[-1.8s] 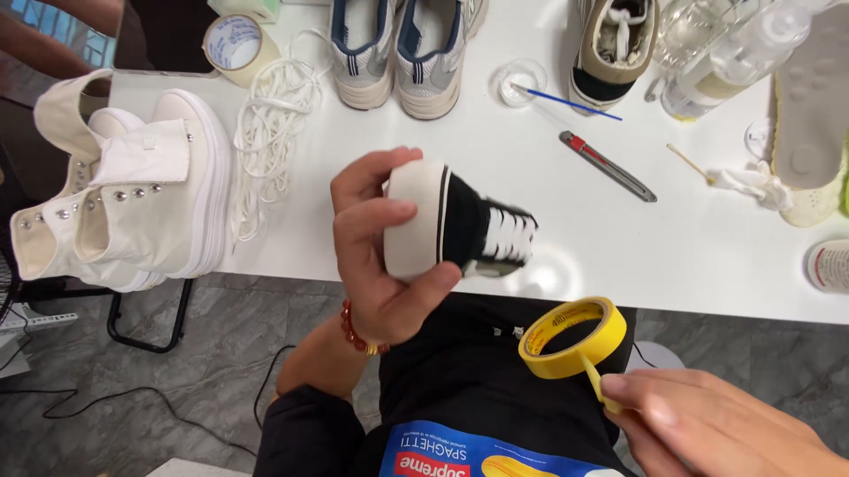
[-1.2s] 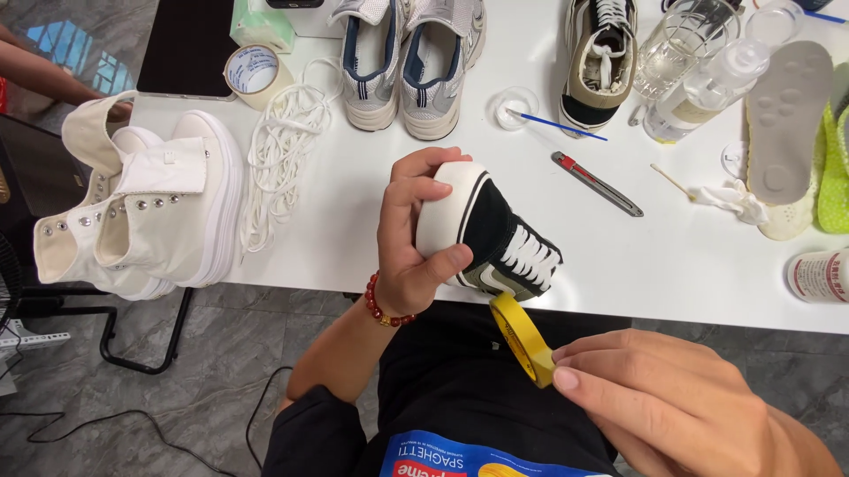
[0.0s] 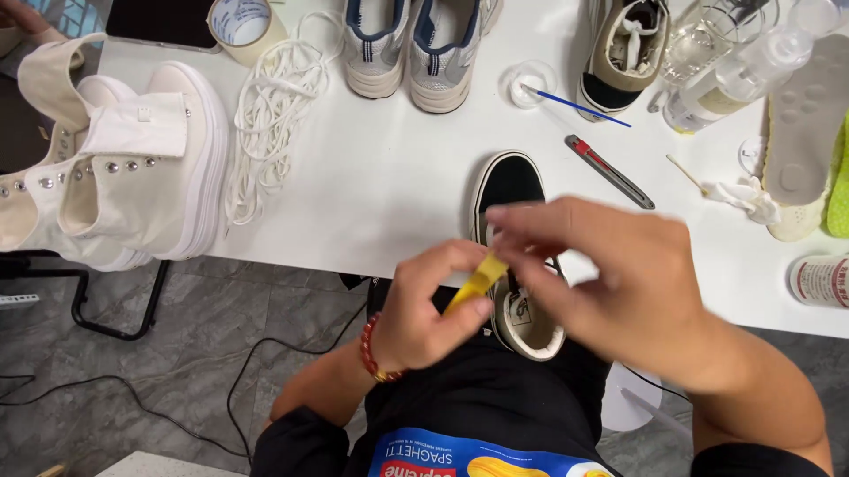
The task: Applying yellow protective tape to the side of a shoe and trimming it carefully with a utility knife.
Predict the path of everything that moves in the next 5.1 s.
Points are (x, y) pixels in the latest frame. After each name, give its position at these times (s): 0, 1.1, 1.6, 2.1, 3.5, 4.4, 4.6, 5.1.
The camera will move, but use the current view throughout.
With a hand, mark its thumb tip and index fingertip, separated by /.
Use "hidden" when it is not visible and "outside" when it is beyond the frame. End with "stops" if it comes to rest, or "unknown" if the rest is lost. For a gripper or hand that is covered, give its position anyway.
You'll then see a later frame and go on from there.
roll of yellow tape: (472, 291) (444, 222) (443, 217) (450, 214) (459, 202) (464, 211) stops
left hand: (489, 306)/(485, 268) (467, 207)/(478, 160) (461, 197)/(476, 164) (470, 209)/(478, 161) (473, 211)/(479, 152) (478, 226)/(476, 158) stops
right hand: (515, 248)/(503, 210) (513, 143)/(507, 119) (503, 146)/(501, 118) (500, 140)/(496, 117) (506, 132)/(504, 103) (502, 129)/(501, 103) stops

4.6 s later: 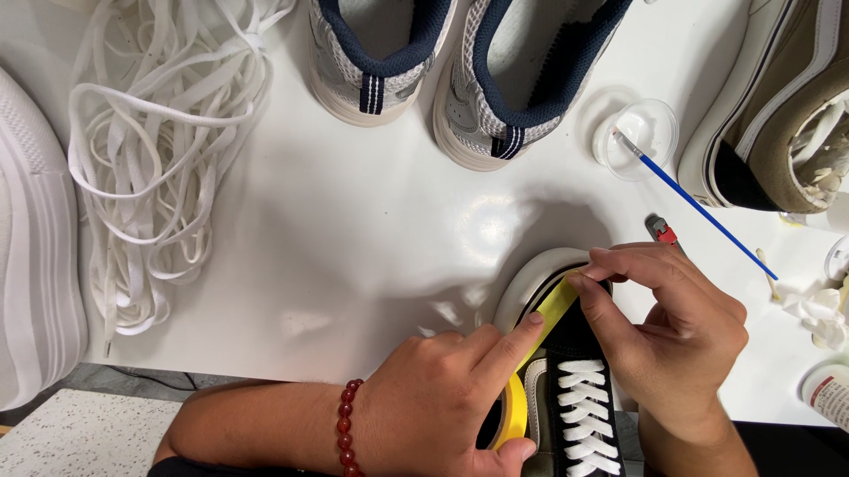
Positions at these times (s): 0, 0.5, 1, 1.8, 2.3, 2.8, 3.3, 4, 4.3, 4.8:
left hand: (520, 453)/(530, 315) (523, 448)/(528, 312) (527, 452)/(531, 312) (524, 450)/(528, 313) (519, 448)/(538, 308) (520, 451)/(537, 306) (523, 457)/(535, 312) (522, 453)/(538, 295) (519, 445)/(536, 289) (516, 447)/(538, 287)
right hand: (584, 279)/(601, 253) (580, 273)/(595, 253) (580, 271)/(598, 250) (580, 276)/(599, 244) (586, 280)/(611, 247) (583, 277)/(610, 252) (583, 269)/(602, 251) (583, 281)/(606, 241) (576, 279)/(593, 240) (585, 288)/(593, 236)

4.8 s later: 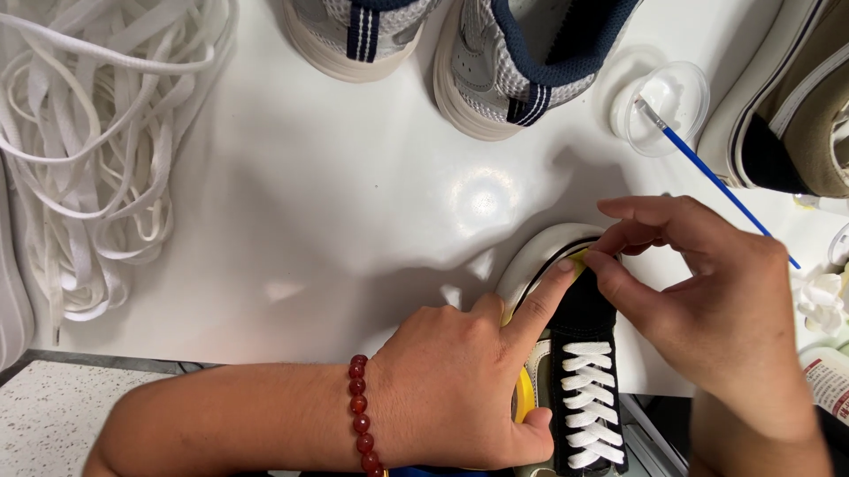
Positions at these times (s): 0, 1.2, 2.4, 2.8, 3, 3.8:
left hand: (536, 429)/(550, 262) (529, 426)/(565, 260) (523, 428)/(538, 277) (525, 429)/(541, 285) (525, 428)/(538, 279) (529, 429)/(542, 275)
right hand: (600, 261)/(608, 205) (602, 265)/(607, 246) (602, 256)/(610, 247) (599, 258)/(607, 247) (597, 257)/(604, 245) (596, 266)/(592, 244)

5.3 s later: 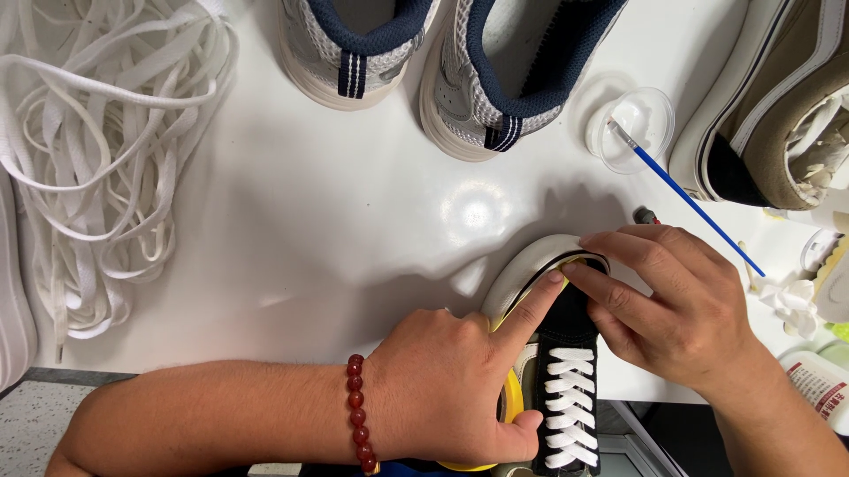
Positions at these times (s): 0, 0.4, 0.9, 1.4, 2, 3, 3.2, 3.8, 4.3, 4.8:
black and olive sneaker with white laces: (558, 378) (558, 378) (563, 393) outside outside outside outside outside outside outside
roll of yellow tape: (504, 408) (503, 407) (506, 441) outside outside outside outside outside outside outside
left hand: (525, 424)/(538, 269) (529, 445)/(519, 287) outside/(527, 317) outside/(583, 448) outside outside outside outside outside outside
right hand: (592, 289)/(573, 262) (590, 279)/(584, 254) (581, 358)/(616, 274) (651, 464)/(672, 383) outside outside outside outside outside outside

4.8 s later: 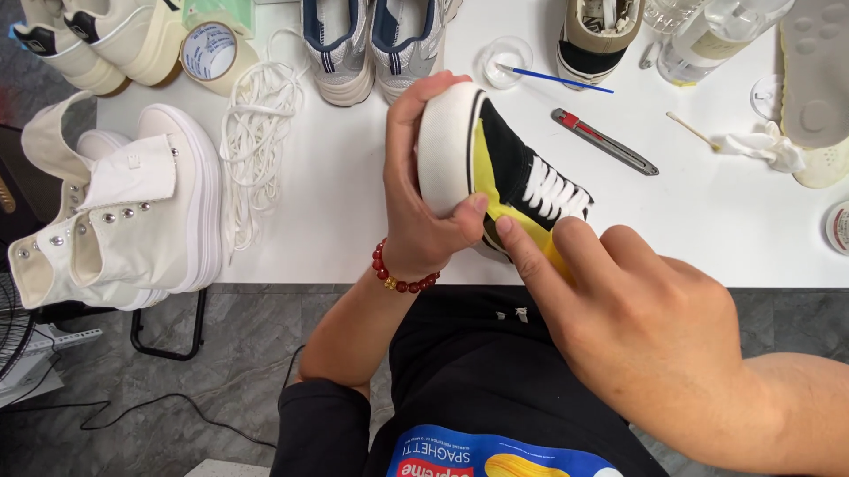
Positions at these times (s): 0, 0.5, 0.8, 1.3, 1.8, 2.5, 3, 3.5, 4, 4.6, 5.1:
black and olive sneaker with white laces: (511, 179) (496, 174) (500, 174) (505, 177) (508, 166) (511, 148) (515, 143) (513, 137) (523, 144) (524, 160) (511, 178)
roll of yellow tape: (557, 257) (523, 252) (518, 249) hidden hidden hidden hidden hidden hidden hidden hidden
left hand: (477, 202)/(443, 96) (459, 196)/(417, 101) (466, 188)/(423, 98) (467, 178)/(452, 106) (461, 149)/(444, 88) (481, 149)/(483, 119) (465, 150)/(488, 127) (478, 169)/(485, 139) (476, 171)/(488, 114) (503, 188)/(471, 56) (470, 120)/(479, 78)
right hand: (559, 276)/(509, 215) (519, 274)/(473, 219) (510, 275)/(466, 216) (497, 270)/(461, 221) (495, 256)/(480, 213) (501, 246)/(480, 204) (509, 241)/(486, 198) (508, 244)/(489, 197) (500, 242)/(483, 204) (496, 256)/(481, 221) (479, 259)/(457, 214)

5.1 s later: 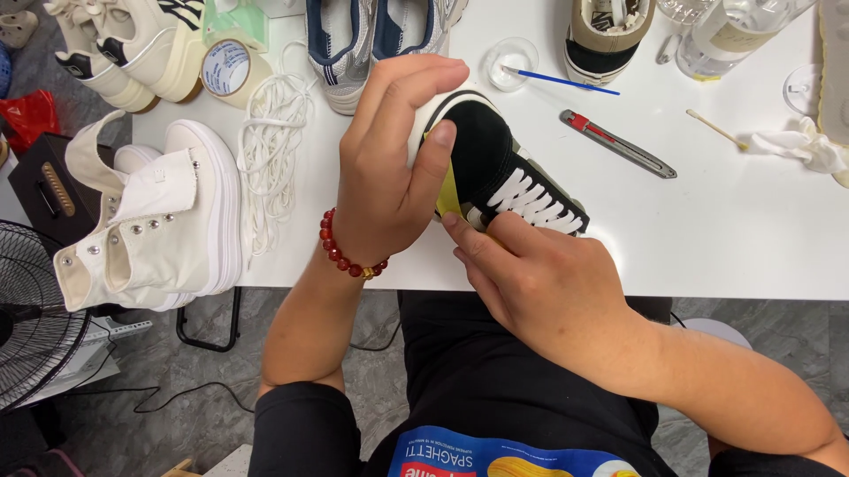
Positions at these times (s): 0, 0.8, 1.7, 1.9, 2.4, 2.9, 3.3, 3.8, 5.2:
black and olive sneaker with white laces: (494, 179) (514, 150) (507, 137) (507, 135) (504, 133) (502, 133) (501, 134) (502, 141) (463, 145)
left hand: (449, 121)/(455, 79) (474, 175)/(476, 56) (464, 154)/(457, 51) (465, 155)/(458, 48) (459, 141)/(449, 44) (460, 144)/(447, 46) (472, 152)/(445, 46) (479, 151)/(445, 43) (456, 177)/(378, 77)
right hand: (470, 261)/(445, 216) (498, 242)/(481, 198) (500, 235)/(481, 184) (497, 237)/(479, 180) (500, 237)/(485, 187) (526, 247)/(482, 183) (508, 245)/(480, 180) (498, 245)/(490, 195) (481, 248)/(472, 195)

